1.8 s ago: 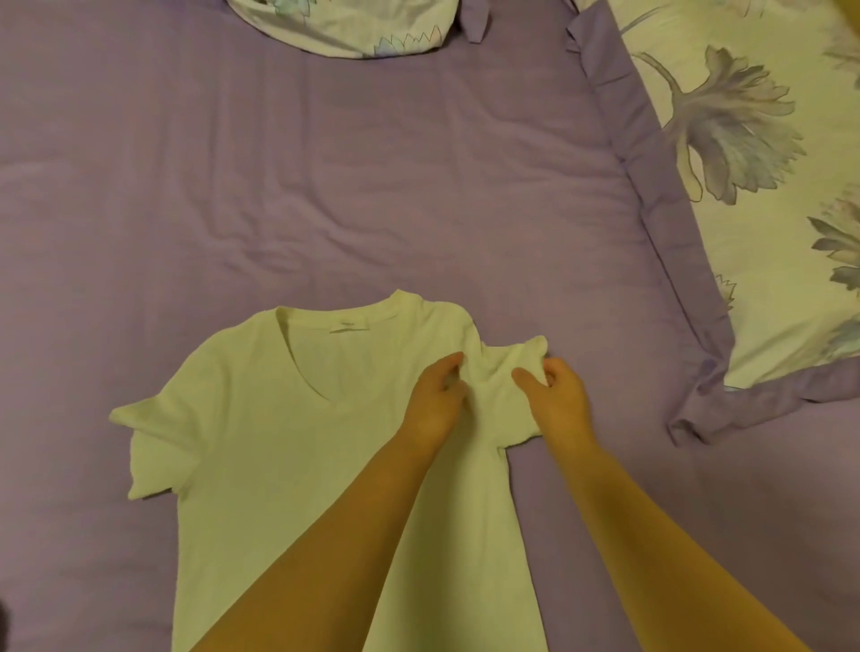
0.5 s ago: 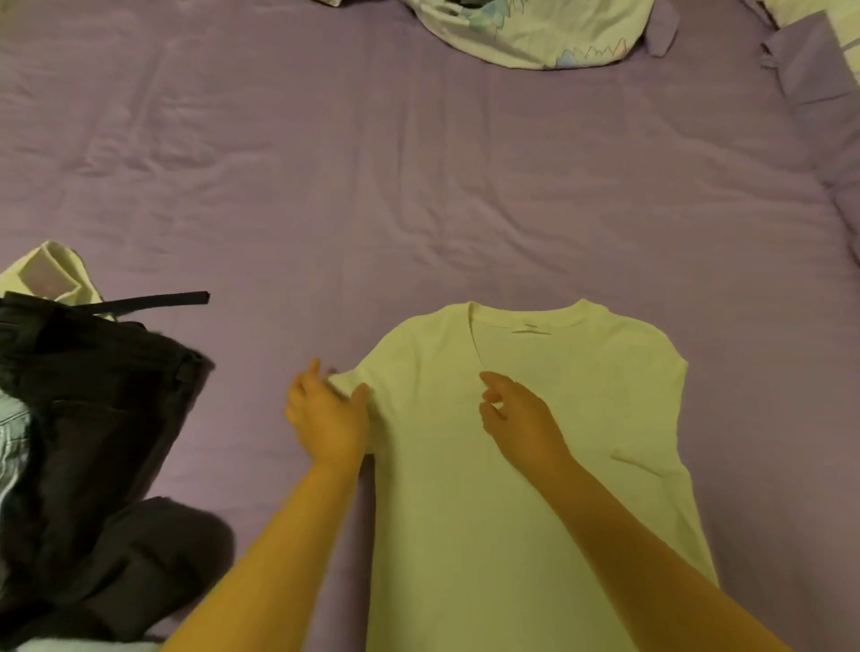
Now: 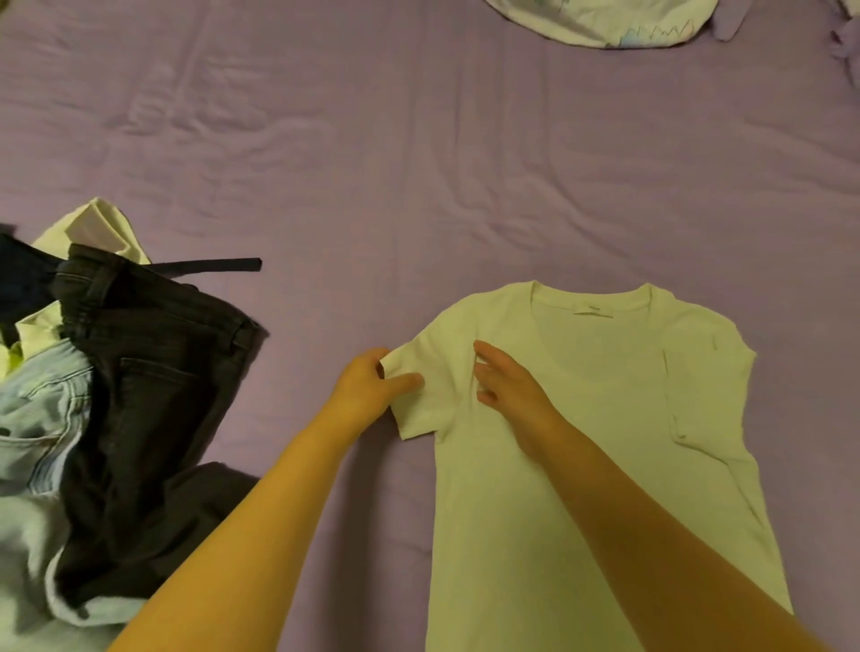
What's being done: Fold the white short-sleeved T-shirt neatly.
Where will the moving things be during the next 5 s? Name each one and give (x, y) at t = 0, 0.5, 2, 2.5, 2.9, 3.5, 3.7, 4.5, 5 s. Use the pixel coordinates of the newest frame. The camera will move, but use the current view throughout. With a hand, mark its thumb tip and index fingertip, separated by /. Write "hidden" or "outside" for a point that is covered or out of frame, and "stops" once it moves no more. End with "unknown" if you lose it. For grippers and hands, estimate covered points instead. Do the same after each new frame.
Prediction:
white short-sleeved T-shirt: (598, 504) (605, 531) (631, 550) (614, 466) (618, 426) (602, 403) (607, 405) (610, 407) (615, 410)
left hand: (421, 375)/(403, 374) (489, 395)/(505, 390) (489, 511)/(482, 530) (462, 388)/(461, 399) (453, 316)/(455, 318) (555, 405)/(539, 376) (570, 408)/(538, 372) (471, 422)/(429, 409) (462, 463)/(455, 461)
right hand: (476, 366)/(471, 339) (555, 434)/(553, 417) outside (715, 469)/(721, 491) (685, 333)/(684, 347) (640, 403)/(650, 375) (732, 344)/(728, 353) (579, 389)/(578, 342) (423, 351)/(462, 326)

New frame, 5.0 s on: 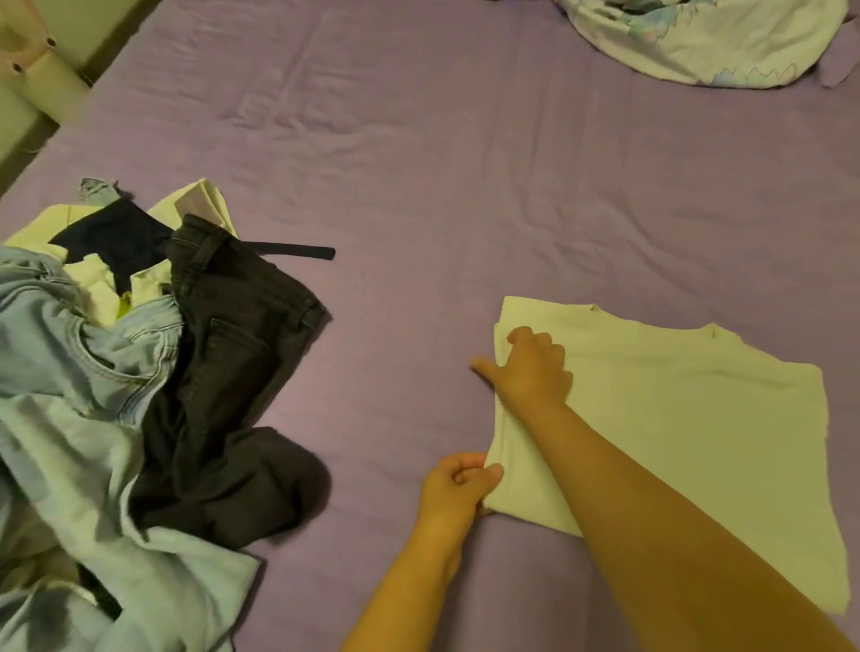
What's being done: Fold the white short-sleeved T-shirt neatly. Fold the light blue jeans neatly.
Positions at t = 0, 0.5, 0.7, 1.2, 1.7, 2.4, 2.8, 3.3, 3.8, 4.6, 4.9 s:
white short-sleeved T-shirt: (665, 444) (690, 439) (693, 442) (710, 453) (714, 460) outside outside outside stops
left hand: (499, 470)/(492, 466) (584, 498)/(586, 481) (698, 533)/(700, 496) (819, 571)/(814, 539) (690, 450)/(655, 390) outside outside/(811, 459) (810, 622)/(777, 596) outside outside outside
right hand: (474, 356)/(514, 339) (596, 341)/(594, 327) (708, 351)/(705, 324) (812, 417)/(813, 390) (781, 454)/(808, 415) outside outside outside outside outside outside

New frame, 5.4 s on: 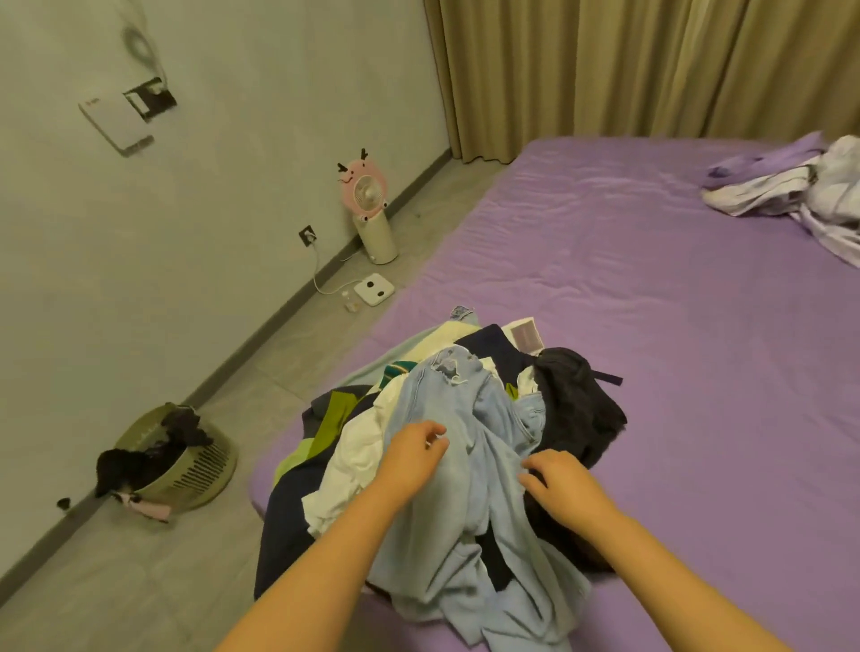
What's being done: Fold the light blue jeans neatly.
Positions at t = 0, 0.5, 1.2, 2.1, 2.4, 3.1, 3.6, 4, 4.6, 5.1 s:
light blue jeans: (464, 484) (459, 453) (461, 389) (489, 507) (470, 481) outside hidden hidden hidden hidden
left hand: (444, 434)/(443, 425) (439, 358)/(430, 354) (434, 281)/(447, 275) (456, 275)/(469, 272) (296, 217)/(323, 212) (378, 415)/(348, 379) unknown
right hand: (518, 467)/(521, 470) (468, 370)/(495, 362) (475, 351)/(472, 316) (559, 423)/(554, 389) (642, 485)/(650, 474) unknown

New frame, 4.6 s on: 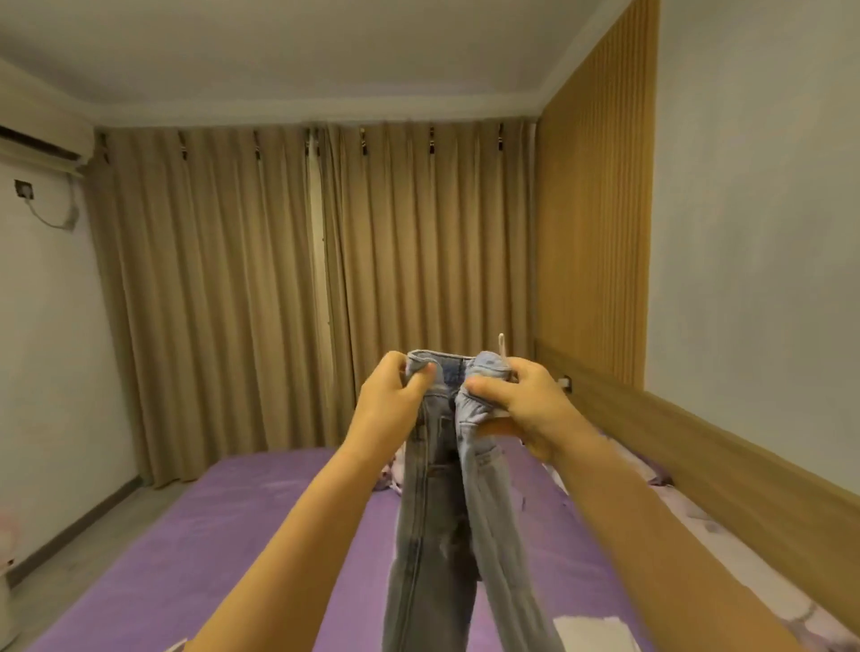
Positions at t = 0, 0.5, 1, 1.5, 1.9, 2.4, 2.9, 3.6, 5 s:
light blue jeans: (454, 518) (385, 541) (360, 516) (345, 570) (329, 578) (364, 506) (312, 536) (330, 535) outside
left hand: (428, 363)/(419, 380) (381, 380)/(390, 383) (298, 309)/(321, 299) (353, 378)/(357, 388) (344, 368)/(288, 410) (282, 285)/(224, 321) (312, 305)/(242, 326) (307, 262)/(229, 291) outside
right hand: (463, 384)/(466, 376) (384, 380)/(357, 382) (397, 430)/(395, 408) (312, 452)/(319, 427) (352, 537)/(373, 525) (437, 468)/(450, 463) (394, 503)/(393, 518) (423, 445)/(428, 417) outside

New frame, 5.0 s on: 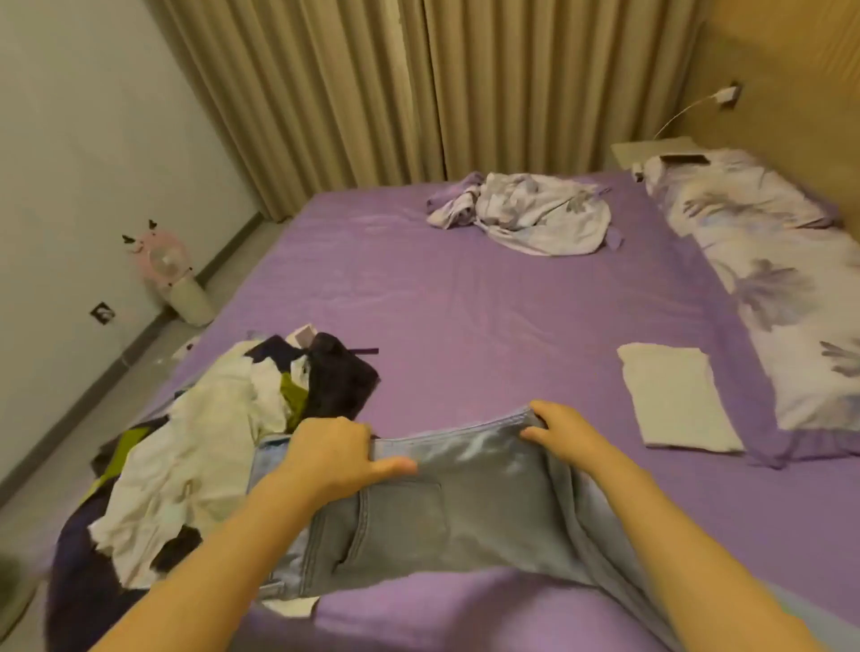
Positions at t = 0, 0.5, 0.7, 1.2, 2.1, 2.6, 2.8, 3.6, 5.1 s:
light blue jeans: (497, 504) (470, 558) (459, 572) (466, 555) (483, 587) (494, 575) (499, 567) (593, 575) (632, 579)
left hand: (412, 467)/(354, 453) (336, 511)/(305, 504) (333, 472)/(303, 465) (356, 454)/(344, 446) (514, 499)/(528, 489) (554, 504)/(544, 490) (563, 499)/(551, 483) (694, 511)/(687, 506) (796, 529)/(786, 507)
right hand: (520, 431)/(539, 427) (450, 478)/(464, 480) (431, 452)/(441, 456) (445, 444)/(447, 446) (539, 551)/(543, 540) (600, 551)/(608, 549) (666, 550)/(682, 556) (809, 582)/(841, 582) outside

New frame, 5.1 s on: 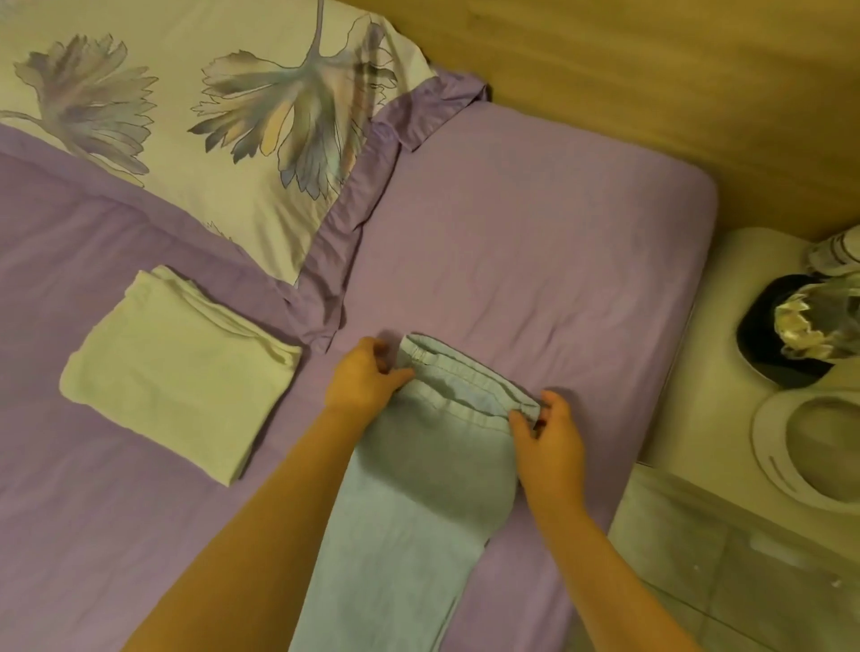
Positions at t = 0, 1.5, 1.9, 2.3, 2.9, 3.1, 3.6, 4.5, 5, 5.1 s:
light blue jeans: (403, 538) (416, 540) outside outside outside outside outside outside outside outside
left hand: (409, 367)/(386, 345) (392, 389)/(368, 354) (372, 599)/(316, 563) outside outside outside outside outside outside outside
right hand: (518, 404)/(539, 387) (532, 396)/(564, 353) (484, 462)/(476, 421) outside/(281, 621) outside outside outside outside outside outside

